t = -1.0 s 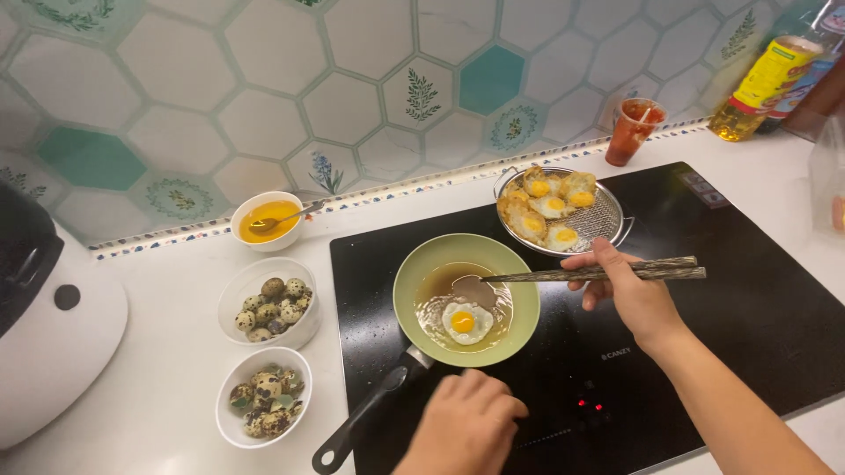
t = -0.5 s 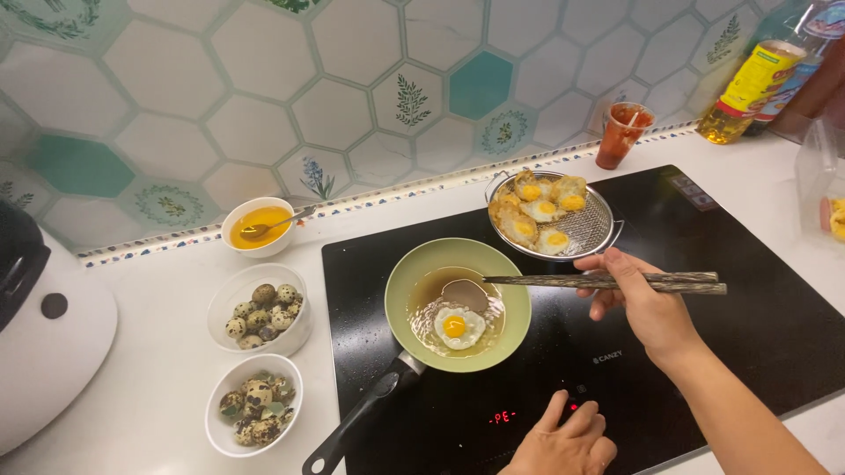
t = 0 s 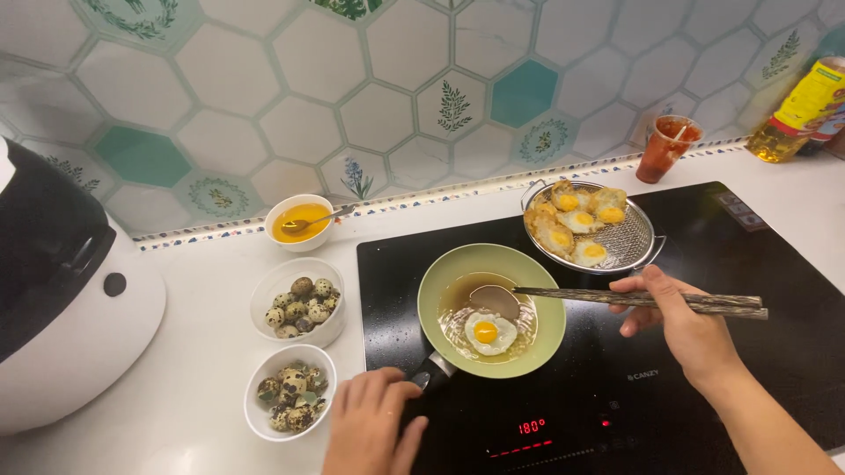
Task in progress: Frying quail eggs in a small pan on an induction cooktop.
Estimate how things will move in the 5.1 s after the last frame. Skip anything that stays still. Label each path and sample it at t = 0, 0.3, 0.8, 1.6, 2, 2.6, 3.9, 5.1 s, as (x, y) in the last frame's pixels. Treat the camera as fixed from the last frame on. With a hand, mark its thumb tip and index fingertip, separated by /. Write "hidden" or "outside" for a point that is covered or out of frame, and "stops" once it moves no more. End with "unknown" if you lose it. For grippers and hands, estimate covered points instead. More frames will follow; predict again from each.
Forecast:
pair of dark wooden chopsticks: (640, 301) (624, 305) (628, 310) (625, 314) (624, 317) (622, 317) (603, 303) (623, 317)
left hand: (424, 426)/(416, 391) (398, 431)/(379, 391) (404, 425)/(387, 405) (404, 423)/(385, 409) (403, 418)/(383, 407) (403, 426)/(383, 419) (406, 431)/(387, 421) (416, 435)/(384, 419)
right hand: (651, 270)/(615, 288) (636, 273)/(601, 294) (640, 278)/(605, 302) (635, 282)/(603, 309) (634, 284)/(600, 309) (632, 283)/(601, 307) (602, 279)/(581, 292) (630, 290)/(615, 290)

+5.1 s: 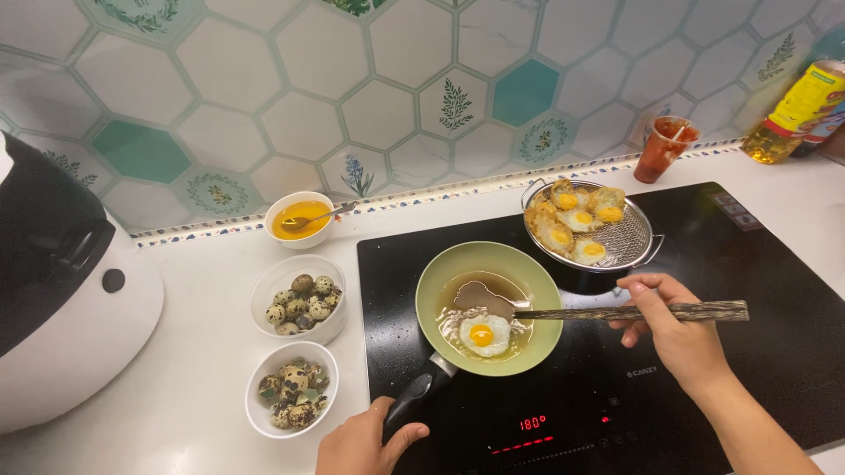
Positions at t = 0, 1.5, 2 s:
pair of dark wooden chopsticks: (630, 313) (604, 325) (543, 318)
right hand: (637, 286)/(621, 285) (605, 304)/(582, 317) (536, 306)/(525, 315)

